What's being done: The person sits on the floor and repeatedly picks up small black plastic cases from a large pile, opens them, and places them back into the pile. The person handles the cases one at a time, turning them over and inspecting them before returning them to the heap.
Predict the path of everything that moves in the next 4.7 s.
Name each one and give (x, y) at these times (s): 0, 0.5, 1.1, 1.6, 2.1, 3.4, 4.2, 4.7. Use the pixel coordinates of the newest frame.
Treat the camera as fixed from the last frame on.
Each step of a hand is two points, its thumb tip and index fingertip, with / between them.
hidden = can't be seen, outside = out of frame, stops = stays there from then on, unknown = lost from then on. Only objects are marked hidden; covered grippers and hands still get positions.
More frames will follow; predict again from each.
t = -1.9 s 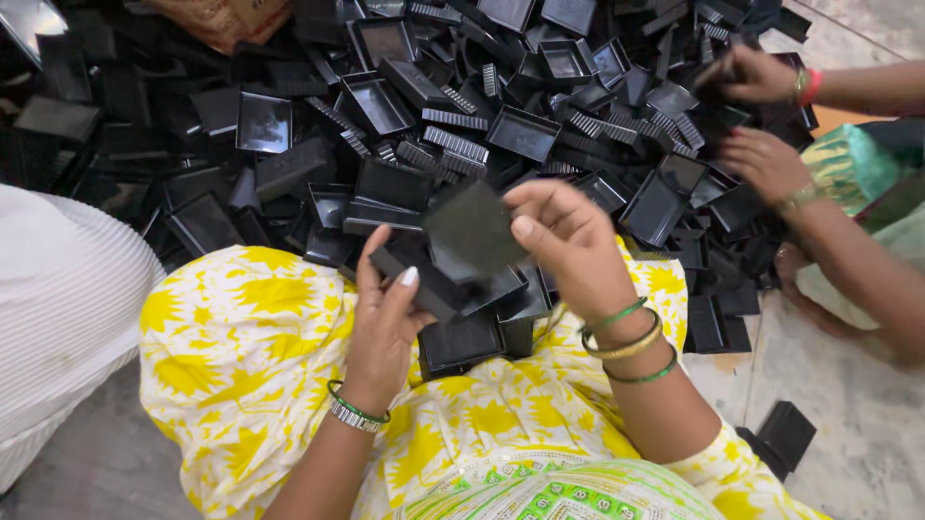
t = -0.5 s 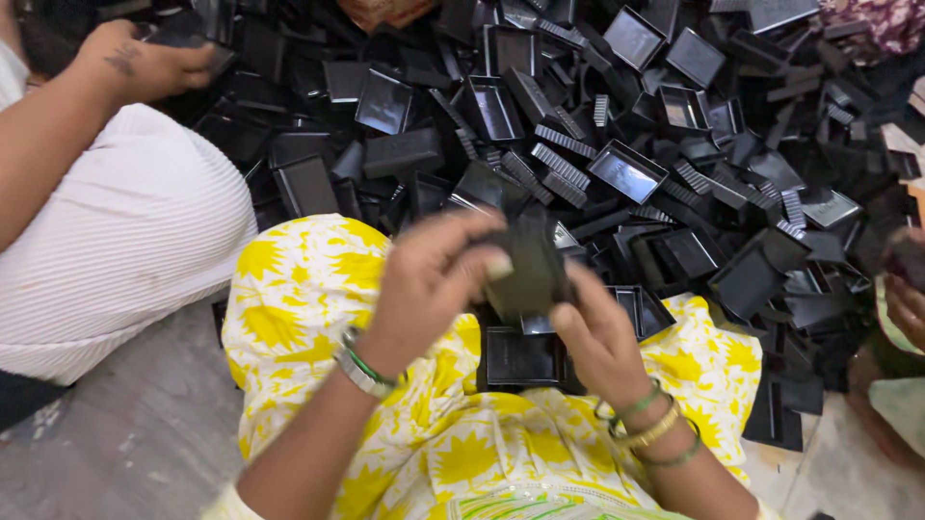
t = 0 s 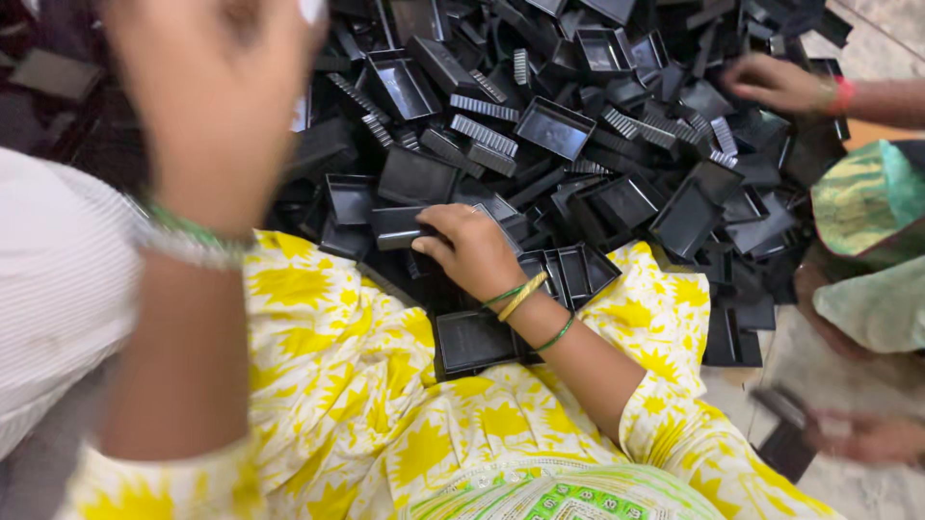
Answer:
black plastic case tray: (405, 227) (379, 251) (368, 262) (400, 276) (452, 296) hidden hidden hidden
black ribbed case lid: hidden hidden (408, 268) (462, 309) (464, 289) hidden hidden hidden
black plastic case tray: hidden hidden hidden hidden hidden hidden (505, 82) (402, 140)
left hand: (316, 58)/(295, 24) (380, 240)/(378, 224) (357, 269)/(345, 222) (407, 296)/(383, 245) (473, 324)/(434, 246) outside (372, 169)/(376, 158) (369, 203)/(395, 190)
right hand: (418, 245)/(423, 220) (428, 243)/(427, 235) (452, 291)/(434, 238) (475, 350)/(480, 276) (487, 331)/(484, 276) (512, 200)/(521, 164) (517, 79)/(518, 74) (458, 169)/(456, 156)

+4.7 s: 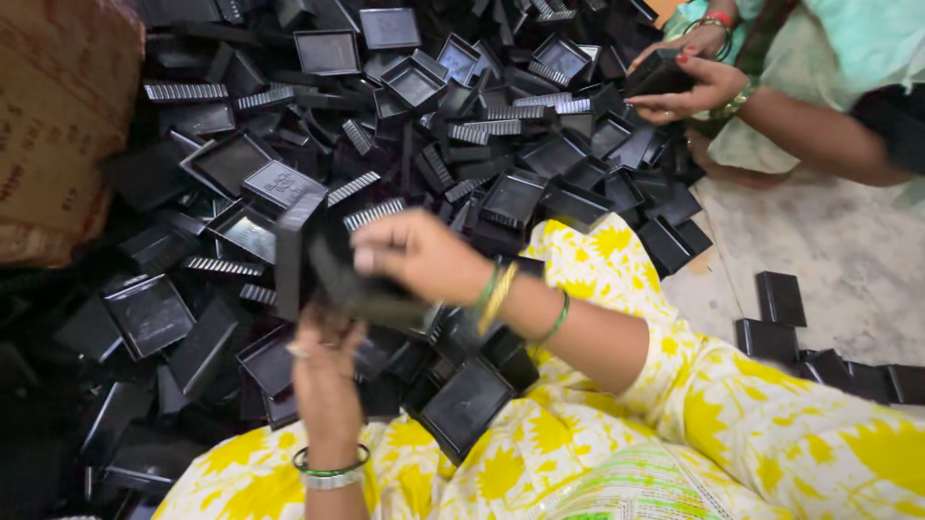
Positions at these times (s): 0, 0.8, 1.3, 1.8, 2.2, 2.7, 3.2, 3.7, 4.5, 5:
black plastic case tray: (296, 263) (370, 342) (423, 330) hidden hidden hidden hidden hidden hidden hidden
black ribbed case lid: (364, 286) (411, 318) (431, 315) hidden hidden hidden hidden hidden hidden hidden
black plastic case tray: hidden hidden hidden hidden hidden hidden hidden (527, 185) (197, 350) (257, 301)
black embossed case lid: (415, 302) (415, 302) (415, 302) (415, 302) (415, 302) (377, 277) (275, 296) hidden hidden hidden
black plastic case half: hidden hidden hidden hidden hidden hidden hidden hidden (293, 243) (373, 174)
left hand: (302, 338)/(321, 306) (386, 356)/(337, 311) (399, 342)/(367, 302) (265, 298)/(235, 272) (378, 339)/(364, 318) (435, 346)/(410, 304) (329, 304)/(285, 309) (297, 344)/(295, 357) (99, 420)/(162, 329) (175, 328)/(209, 265)
right hand: (358, 262)/(349, 252) (433, 347)/(423, 305) (446, 361)/(418, 303) (511, 212)/(508, 193) (530, 236)/(520, 229) (495, 332)/(471, 288) (486, 194)/(483, 162) (541, 174)/(533, 148) (303, 259)/(284, 230) (366, 143)/(366, 111)

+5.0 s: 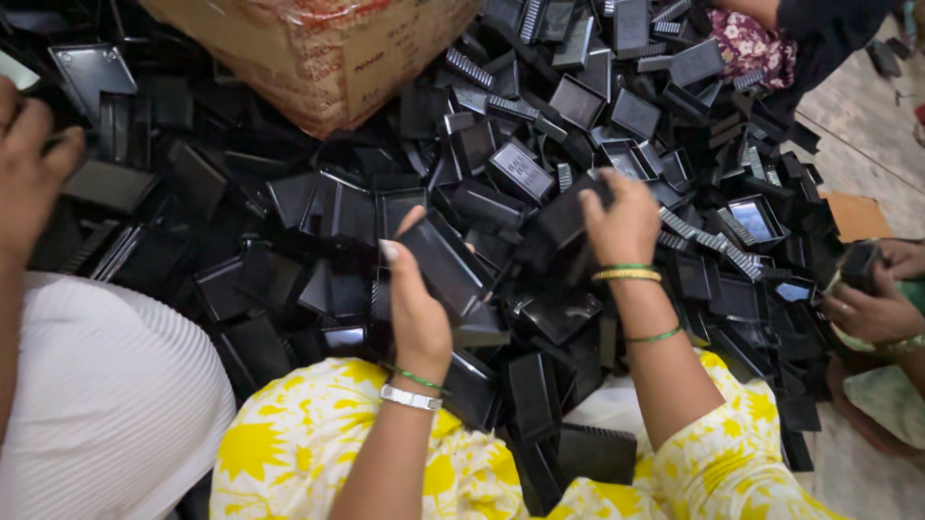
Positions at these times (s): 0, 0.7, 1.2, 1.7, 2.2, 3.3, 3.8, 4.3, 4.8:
black plastic case tray: (442, 266) (437, 255) (459, 259) (515, 302) (517, 313) hidden hidden hidden hidden
black plastic case lid: hidden hidden (566, 188) (566, 287) (534, 318) hidden hidden hidden hidden
black plastic case tray: hidden hidden hidden hidden hidden hidden hidden (540, 145) (568, 312)
left hand: (380, 246)/(420, 211) (389, 235)/(408, 212) (417, 229)/(440, 202) (510, 290)/(496, 246) (508, 299)/(504, 255) (447, 251)/(442, 234) (471, 261)/(464, 247) (455, 260)/(454, 246) (485, 290)/(497, 285)
right hand: (580, 193)/(601, 170) (439, 173)/(446, 149) (567, 239)/(586, 216) (548, 344)/(567, 273) (527, 379)/(545, 267) (449, 71)/(447, 49) (440, 140)/(436, 128) (571, 164)/(577, 134) (618, 319)/(615, 268)

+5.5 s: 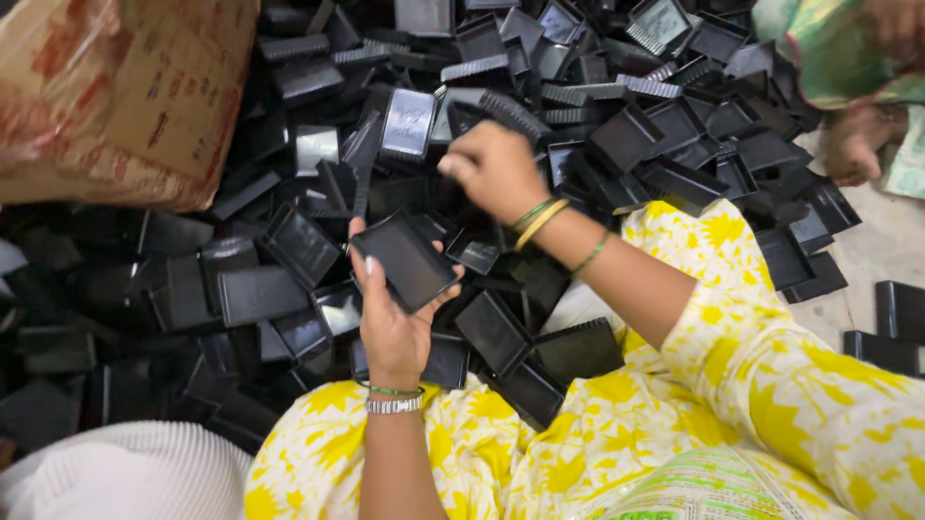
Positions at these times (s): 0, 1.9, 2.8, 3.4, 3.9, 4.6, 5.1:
black plastic case tray: hidden hidden hidden (384, 265) (400, 259) (423, 254) (412, 254)
black ribbed case lid: hidden hidden hidden hidden (528, 93) (429, 241) (415, 234)
left hand: (369, 263)/(365, 223) (338, 252)/(355, 234) (354, 251)/(358, 242) (340, 261)/(406, 240) (376, 261)/(351, 221) (433, 257)/(388, 212) (358, 260)/(370, 226)
right hand: (443, 164)/(450, 150) (259, 47)/(257, 60) (337, 155)/(344, 155) (468, 202)/(473, 191) (509, 135)/(534, 92) (445, 254)/(421, 213) (455, 272)/(424, 198)

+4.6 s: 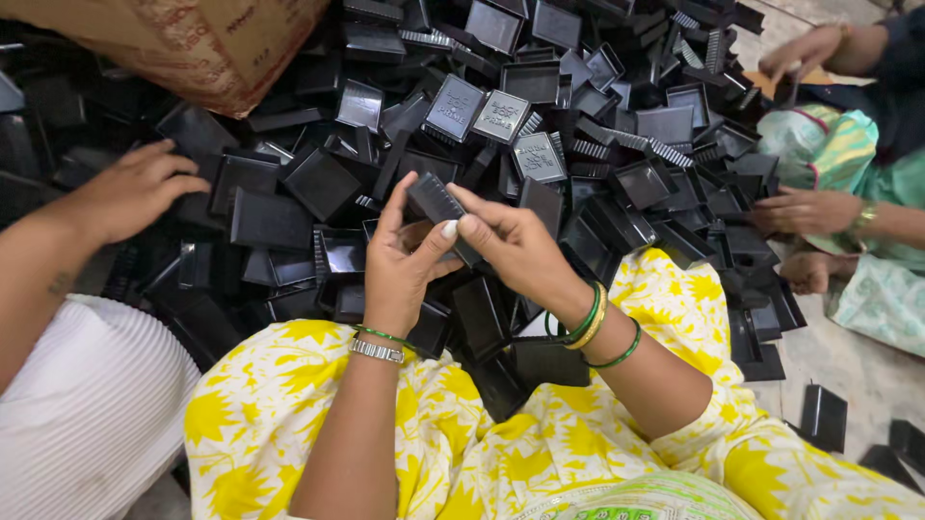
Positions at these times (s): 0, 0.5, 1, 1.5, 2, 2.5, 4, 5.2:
black ribbed case lid: (447, 214) (448, 191) hidden hidden hidden hidden hidden hidden
black plastic case tray: (542, 205) (542, 205) (542, 205) (554, 202) (386, 221) (416, 224) hidden hidden
left hand: (446, 227)/(415, 178) (378, 207)/(394, 185) (356, 203)/(378, 182) (416, 220)/(425, 207) (383, 210)/(395, 200) (398, 210)/(385, 174) (329, 198)/(320, 181) (372, 209)/(348, 210)
right hand: (460, 227)/(446, 187) (472, 239)/(468, 162) (535, 86)/(577, 16) (568, 185)/(574, 141) (470, 203)/(464, 188) (508, 182)/(516, 119) outside (388, 172)/(389, 154)

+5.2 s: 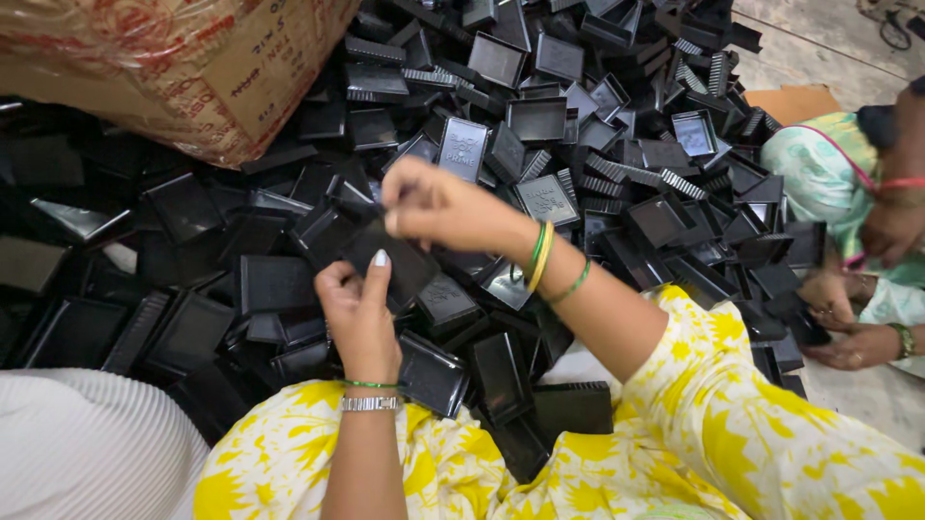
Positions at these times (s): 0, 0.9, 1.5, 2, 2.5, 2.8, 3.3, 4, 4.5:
black plastic case tray: (390, 264) (359, 248) (424, 250) (455, 163) hidden hidden hidden hidden hidden
black ribbed case lid: hidden (487, 99) (430, 239) (450, 146) hidden hidden hidden hidden hidden
black plastic case tray: hidden hidden hidden hidden hidden hidden (401, 150) (415, 255) (421, 259)
black plastic case half: hidden hidden hidden hidden hidden hidden hidden (553, 182) (493, 197)
left hand: (380, 259)/(356, 259) (323, 259)/(301, 225) (428, 258)/(398, 213) (385, 254)/(409, 235) (365, 242)/(371, 237) (370, 249)/(367, 241) (344, 259)/(361, 241) (400, 245)/(399, 222) (402, 247)/(391, 219)
right hand: (398, 224)/(398, 204) (463, 129)/(478, 100) (449, 276)/(427, 228) (518, 201)/(526, 145) (364, 80)/(358, 86) (400, 178)/(402, 176) (395, 181)/(402, 173) (557, 198)/(574, 170) (518, 207)/(518, 190)

